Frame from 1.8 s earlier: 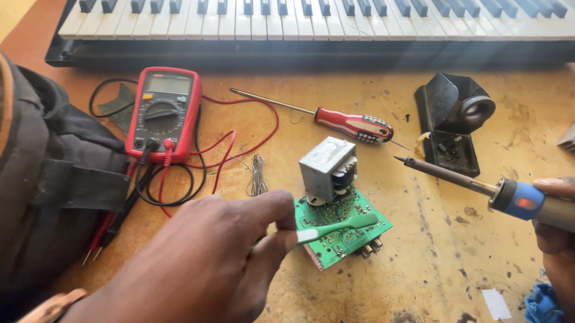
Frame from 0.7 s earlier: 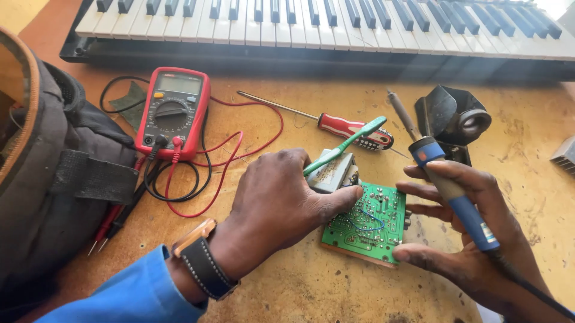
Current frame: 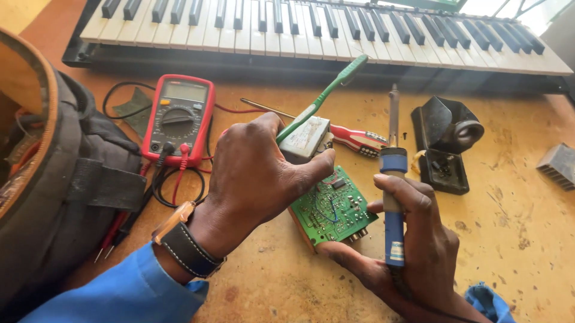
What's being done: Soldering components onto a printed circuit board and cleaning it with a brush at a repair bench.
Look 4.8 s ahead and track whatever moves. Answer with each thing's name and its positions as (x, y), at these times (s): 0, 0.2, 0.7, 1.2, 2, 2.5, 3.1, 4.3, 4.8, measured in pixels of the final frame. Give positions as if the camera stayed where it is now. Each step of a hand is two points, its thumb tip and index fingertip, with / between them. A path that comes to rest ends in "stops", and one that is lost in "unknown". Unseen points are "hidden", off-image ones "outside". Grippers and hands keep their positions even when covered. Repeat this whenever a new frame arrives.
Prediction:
green toothbrush: (320, 100) (326, 120) (331, 131) (319, 117) (303, 221) (305, 213) (310, 223) (345, 203) (387, 192)
blue-handled soldering iron: (394, 163) (392, 148) (401, 144) (491, 194) (456, 237) (456, 241) (445, 246) hidden hidden
green circuit board: (331, 208) (336, 203) (338, 199) (329, 200) (329, 200) (329, 200) (329, 200) (355, 193) (375, 183)
grey metal transformer: (306, 141) (312, 157) (319, 167) (316, 172) (314, 172) (314, 172) (314, 172) (327, 172) (335, 162)
left hand: (333, 153)/(282, 160) (338, 171)/(282, 178) (346, 183)/(294, 181) (313, 137)/(279, 171) (279, 230)/(275, 226) (284, 225)/(293, 211) (284, 229)/(290, 212) (319, 213)/(313, 209) (363, 204)/(362, 197)
right hand: (321, 251)/(386, 180) (315, 240)/(383, 166) (330, 231)/(394, 160) (539, 204)/(507, 184) (514, 226)/(470, 224) (512, 240)/(470, 228) (495, 260)/(450, 238) unknown

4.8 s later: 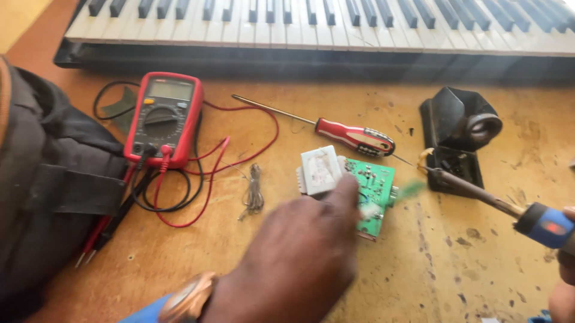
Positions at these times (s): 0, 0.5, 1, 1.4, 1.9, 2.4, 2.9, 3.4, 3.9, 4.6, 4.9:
green toothbrush: (377, 206) (356, 169) (356, 184) (312, 157) (379, 199) (370, 182) (335, 206) (264, 131) (322, 149) (335, 157) (333, 158)
blue-handled soldering iron: hidden (541, 198) (485, 185) (464, 185) (457, 175) (446, 170) (426, 166) (430, 163) (441, 212) (436, 215) (431, 212)
green circuit board: (364, 196) (350, 201) (347, 203) (347, 203) (347, 203) (357, 203) (340, 227) (336, 227) (339, 225) (344, 226) (344, 226)
grey metal transformer: (321, 171) (285, 183) (266, 191) (250, 158) (247, 162) stops
left hand: (350, 220)/(349, 211) (371, 228)/(316, 183) (327, 234)/(316, 185) (268, 208)/(280, 162) (334, 214)/(334, 143) (347, 197)/(330, 172) (337, 242)/(292, 233) (271, 189)/(221, 162) (329, 234)/(288, 202) (329, 234)/(296, 203) (328, 233)/(298, 201)

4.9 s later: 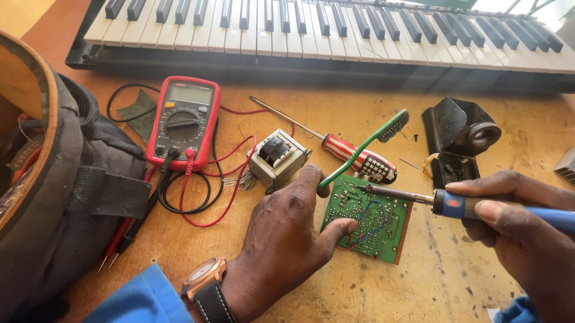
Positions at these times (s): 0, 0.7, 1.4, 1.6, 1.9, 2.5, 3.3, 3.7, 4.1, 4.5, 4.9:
green toothbrush: (358, 154) (347, 151) (346, 199) (346, 201) (335, 209) (307, 248) (339, 174) (339, 182) (341, 182) (343, 185) (330, 202)
blue-handled soldering iron: (450, 204) (445, 215) (443, 221) (446, 224) (446, 230) (443, 234) (445, 236) (436, 234) (433, 232) (426, 238) (424, 237)
green circuit board: (368, 218) (372, 217) (373, 216) (373, 216) (372, 213) (371, 200) (369, 201) (368, 203) (367, 202) stops
left hand: (353, 225)/(324, 195) (358, 212)/(319, 201) (332, 224)/(314, 244) (330, 224)/(313, 245) (317, 229)/(304, 253) (288, 268)/(270, 279) (316, 197)/(296, 214) (329, 205)/(317, 204) (327, 207)/(315, 210) (332, 210)/(324, 201) (308, 221)/(293, 236)
right hand: (486, 211)/(451, 193) (476, 231)/(453, 203) (471, 239)/(448, 214) (476, 244)/(447, 220) (478, 252)/(450, 224) (479, 252)/(446, 230) (480, 255)/(448, 231) (472, 256)/(452, 223) (468, 252)/(448, 227) (455, 259)/(441, 235) (453, 258)/(441, 237)

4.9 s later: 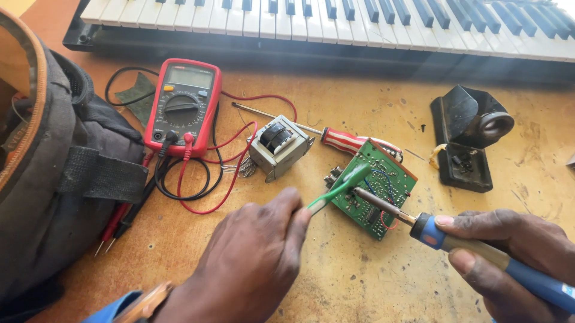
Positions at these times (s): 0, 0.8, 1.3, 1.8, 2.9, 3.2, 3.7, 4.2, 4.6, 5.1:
green toothbrush: (332, 194) (334, 168) (343, 168) stops
blue-handled soldering iron: (429, 231) (451, 231) (442, 223) (446, 222) (449, 224) (440, 232) (440, 237) (432, 246) (428, 244) (426, 241)
left hand: (309, 212)/(294, 228) (336, 202)/(309, 208) (333, 199)/(312, 209) (331, 200)/(310, 209) (330, 199)/(307, 209) (330, 199)/(308, 209) (329, 199)/(308, 208) (330, 200)/(309, 206) (330, 198)/(311, 207) (316, 186)/(300, 216)
right hand: (460, 254)/(448, 232) (488, 251)/(469, 228) (477, 243)/(455, 224) (480, 234)/(465, 232) (487, 247)/(471, 216) (464, 267)/(459, 233) (465, 273)/(459, 233) (441, 277)/(439, 244) (438, 274)/(432, 248) (436, 271)/(433, 250)

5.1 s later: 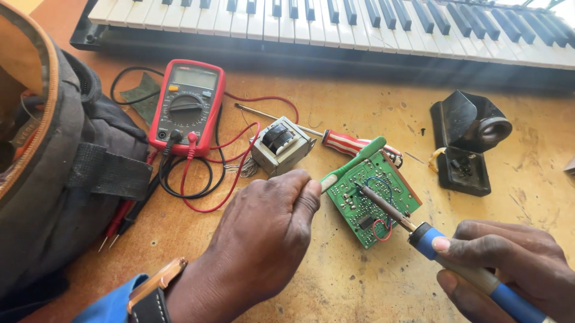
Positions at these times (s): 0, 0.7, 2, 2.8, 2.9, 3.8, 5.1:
green toothbrush: (346, 168) (306, 224) (334, 166) stops
blue-handled soldering iron: (428, 240) (430, 248) (440, 243) (433, 229) (432, 229) (444, 221) (428, 244)
green circuit board: (372, 196) (367, 193) (359, 200) stops
left hand: (320, 185)/(304, 214) (280, 243)/(267, 243) (325, 197)/(300, 215) (322, 194)/(289, 209) (322, 195)/(288, 210) (322, 196)/(289, 212) (321, 193)/(295, 210)
right hand: (437, 270)/(434, 249) (438, 268)/(439, 258) (465, 273)/(462, 243) (470, 255)/(455, 229) (465, 260)/(452, 232) (483, 235)/(466, 213) (443, 284)/(437, 242)

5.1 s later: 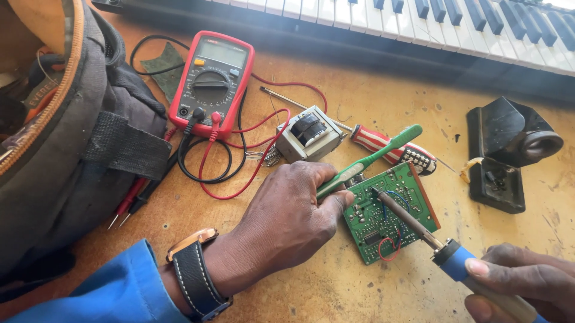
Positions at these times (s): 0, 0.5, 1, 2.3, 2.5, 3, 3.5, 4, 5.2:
green toothbrush: (367, 163) (365, 162) (367, 165) (366, 168) (364, 167) (343, 191) (320, 197) (309, 171) (370, 174)
blue-handled soldering iron: (455, 260) (442, 263) (456, 255) (453, 236) (452, 235) (454, 238) (451, 248) (449, 249) (471, 233)
left hand: (347, 195)/(319, 210) (348, 195)/(319, 212) (348, 197)/(317, 211) (350, 200)/(325, 213) (341, 180)/(325, 204) (316, 202)/(302, 215) (290, 207)/(271, 227) (307, 193)/(284, 223) (351, 203)/(321, 220)
right hand: (467, 304)/(467, 260) (445, 299)/(452, 269) (479, 298)/(475, 257) (492, 263)/(477, 238) (488, 260)/(470, 237) (487, 265)/(473, 244) (473, 272)/(468, 255) (474, 279)/(467, 259) (519, 247)/(494, 226)

